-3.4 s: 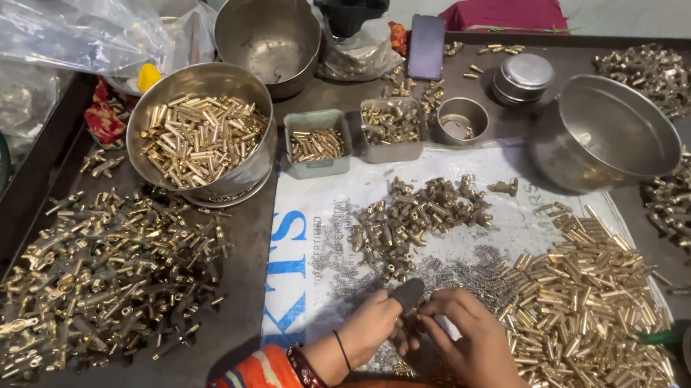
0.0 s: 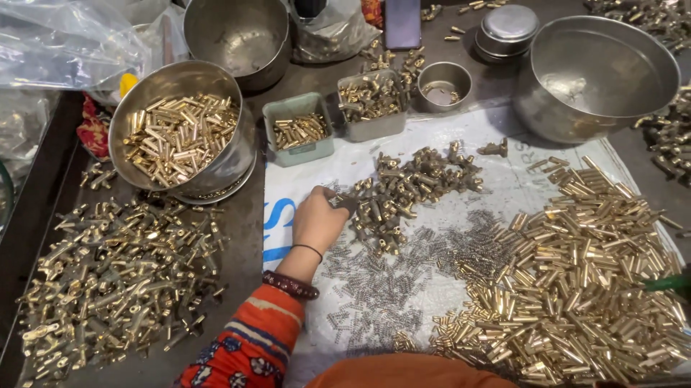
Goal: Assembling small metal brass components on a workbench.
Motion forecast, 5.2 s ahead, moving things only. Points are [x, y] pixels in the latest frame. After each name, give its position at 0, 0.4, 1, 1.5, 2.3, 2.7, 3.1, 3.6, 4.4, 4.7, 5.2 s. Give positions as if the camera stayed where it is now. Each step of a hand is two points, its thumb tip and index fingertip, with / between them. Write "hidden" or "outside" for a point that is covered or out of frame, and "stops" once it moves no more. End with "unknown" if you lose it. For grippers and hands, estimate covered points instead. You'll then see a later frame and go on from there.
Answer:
brass valve fitting: hidden hidden hidden hidden hidden [389, 277] [410, 274] [403, 276] [394, 283] [407, 260] [424, 286]
small brass tube: hidden hidden hidden hidden hidden hidden hidden hidden hidden [480, 245] [435, 277]
left hand: [342, 209]/[330, 196] [337, 216]/[334, 211] [128, 241]/[116, 218] [103, 259]/[95, 236] [158, 236]/[154, 229] [365, 279]/[383, 249] [394, 273]/[413, 263] [416, 290]/[411, 269] [396, 303]/[412, 288] [406, 283]/[419, 261] [421, 304]/[434, 286]

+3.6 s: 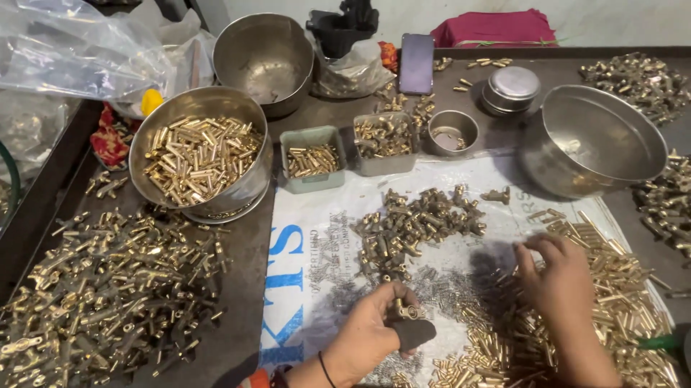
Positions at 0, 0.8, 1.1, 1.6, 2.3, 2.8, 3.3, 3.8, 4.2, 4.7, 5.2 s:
brass valve fitting: [408, 313] [396, 318] [410, 296] [427, 325] [425, 329] [416, 358] [407, 343] [410, 327] [404, 337] hidden hidden
small brass tube: hidden hidden [482, 287] [438, 316] [435, 319] hidden hidden hidden hidden hidden hidden
left hand: [421, 328]/[416, 306] [397, 340]/[413, 325] [409, 319]/[422, 298] [424, 343]/[437, 325] [431, 350]/[435, 336] [429, 344]/[432, 351] [417, 321]/[424, 334] [409, 299]/[421, 334] [408, 311]/[416, 324] [374, 280]/[382, 275] [361, 272]/[354, 270]
right hand: [510, 256]/[512, 255] [517, 263]/[523, 260] [482, 291]/[481, 279] [447, 312]/[442, 310] [456, 315]/[450, 301] [436, 347]/[433, 317] [467, 333]/[459, 313] [449, 333]/[444, 318] [426, 340]/[426, 325] [446, 348]/[445, 340] [440, 352]/[434, 339]

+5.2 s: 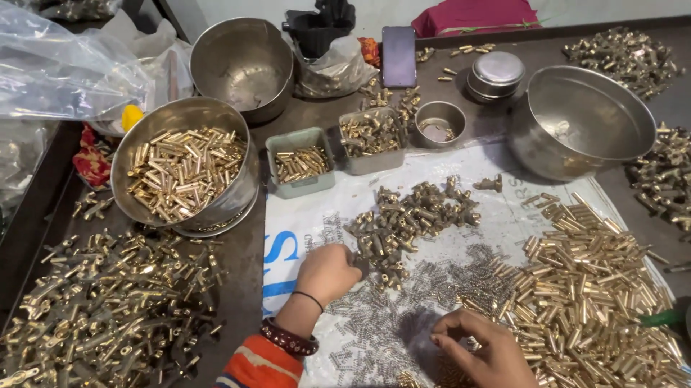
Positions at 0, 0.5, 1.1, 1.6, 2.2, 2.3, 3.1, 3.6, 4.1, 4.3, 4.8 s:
brass valve fitting: hidden [348, 255] [342, 261] [392, 321] [414, 329] [412, 335] [412, 330] [417, 343] [395, 348] [390, 333] [392, 324]
left hand: [356, 269]/[349, 268] [345, 267]/[337, 247] [331, 266]/[343, 256] [402, 336]/[412, 317] [427, 351]/[433, 338] [420, 352]/[428, 341] [417, 351]/[430, 337] [411, 365]/[426, 352] [407, 325]/[415, 334] [396, 300]/[408, 331] [388, 296]/[406, 323]
right hand: [440, 342]/[434, 329] [458, 282]/[453, 272] [464, 273]/[464, 262] [426, 319]/[420, 306] [509, 248]/[513, 241] [524, 239]/[536, 233] [440, 314]/[433, 300] [436, 339]/[423, 291] [451, 349]/[441, 332] [439, 363]/[436, 350] [431, 328]/[426, 312]

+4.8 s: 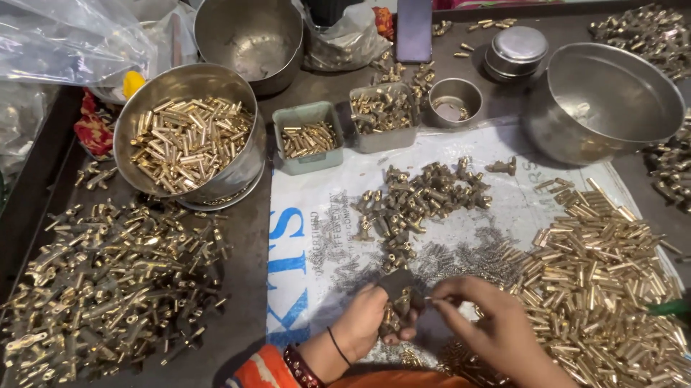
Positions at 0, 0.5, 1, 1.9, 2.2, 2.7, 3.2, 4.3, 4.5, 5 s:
brass valve fitting: [401, 306] [407, 329] hidden hidden hidden hidden hidden hidden hidden hidden
brass valve fitting: hidden hidden hidden [401, 305] [402, 306] [402, 289] [401, 292] [411, 335] [401, 323] [395, 312]
left hand: [398, 278]/[415, 305] [418, 298]/[429, 321] [421, 320]/[428, 330] [413, 323]/[420, 310] [419, 318]/[426, 306] [411, 310]/[425, 291] [403, 307]/[414, 295] [424, 319]/[427, 329] [415, 304]/[422, 315] [399, 288]/[410, 309]
right hand: [441, 312]/[436, 296] [431, 325]/[435, 315] [421, 251]/[420, 241] [459, 249]/[453, 237] [418, 304]/[418, 292] [494, 221]/[493, 205] [502, 221]/[499, 207] [431, 324]/[425, 309] [476, 313]/[469, 301] [468, 344]/[465, 329]

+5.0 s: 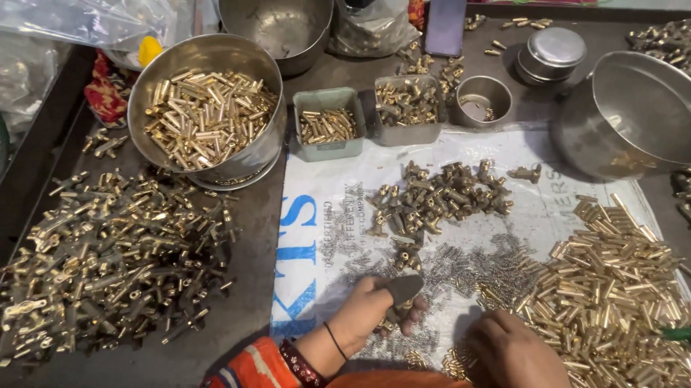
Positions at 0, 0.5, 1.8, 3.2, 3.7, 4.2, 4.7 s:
brass valve fitting: hidden hidden hidden [447, 326] [417, 309] [424, 296] [420, 288]
left hand: [411, 285]/[419, 307] [426, 291]/[436, 311] [235, 220]/[232, 196] [445, 344]/[466, 336] [422, 329]/[433, 322] [425, 316]/[439, 299] [417, 311]/[439, 285]
right hand: [472, 346]/[470, 330] [461, 315]/[458, 302] [430, 333]/[422, 312] [442, 256]/[440, 245] [425, 249]/[425, 236] [440, 302]/[438, 289] [550, 242]/[563, 237]

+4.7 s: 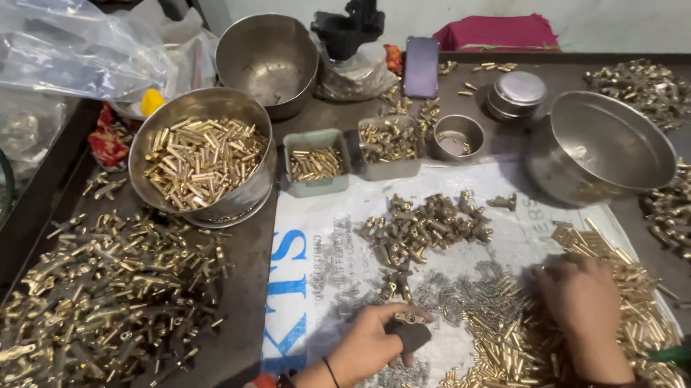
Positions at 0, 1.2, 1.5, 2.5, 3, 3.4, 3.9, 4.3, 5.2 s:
brass valve fitting: [409, 318] [413, 360] [408, 336] [410, 344] hidden hidden hidden hidden hidden
brass valve fitting: hidden [390, 287] [390, 287] [390, 287] [389, 284] [380, 290] [403, 367] [390, 351] [391, 322]
left hand: [407, 341]/[428, 314] [427, 336]/[432, 359] [413, 311]/[420, 343] [415, 317]/[424, 343] [378, 295]/[372, 283] [361, 289]/[372, 293] [400, 383]/[422, 379] [387, 371]/[407, 364] [396, 346]/[415, 330]
right hand: [533, 267]/[545, 262] [437, 351]/[425, 330] [460, 381]/[448, 362] [430, 354]/[432, 338] [440, 353]/[442, 340] [476, 308]/[481, 304] [389, 280]/[379, 268] [379, 280]/[377, 273] [482, 277]/[479, 266]

